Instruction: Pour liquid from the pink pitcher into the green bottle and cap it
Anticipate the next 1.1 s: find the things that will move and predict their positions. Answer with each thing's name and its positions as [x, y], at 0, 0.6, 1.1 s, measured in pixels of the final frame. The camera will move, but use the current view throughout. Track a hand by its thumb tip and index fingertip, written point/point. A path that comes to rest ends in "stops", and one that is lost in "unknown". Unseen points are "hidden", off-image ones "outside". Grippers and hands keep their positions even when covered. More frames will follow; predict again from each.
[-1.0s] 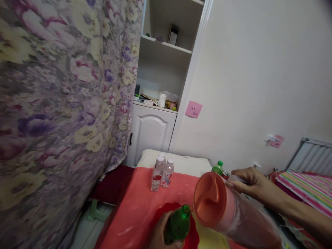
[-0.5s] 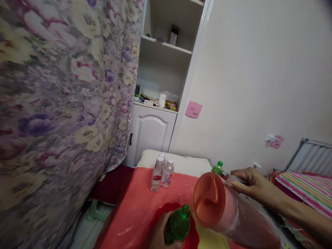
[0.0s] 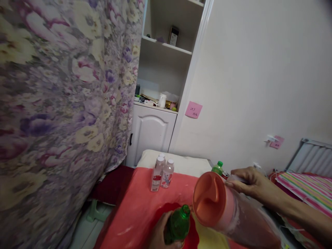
pink pitcher with orange lid: [236, 214] [236, 215] [225, 217]
right hand: [224, 180]/[240, 190] [224, 180]/[240, 191] [227, 186]/[239, 198]

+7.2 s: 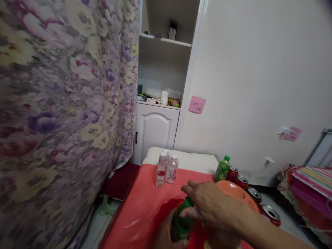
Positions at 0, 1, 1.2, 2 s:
green plastic bottle: [181, 223] [182, 222] [182, 222] [180, 215]
left hand: [187, 244]/[187, 210] [187, 242]/[184, 208] [187, 241]/[185, 209] [183, 227]/[179, 203]
right hand: [183, 213]/[186, 197] [194, 209]/[185, 204] [192, 210]/[188, 207] [185, 207]/[182, 198]

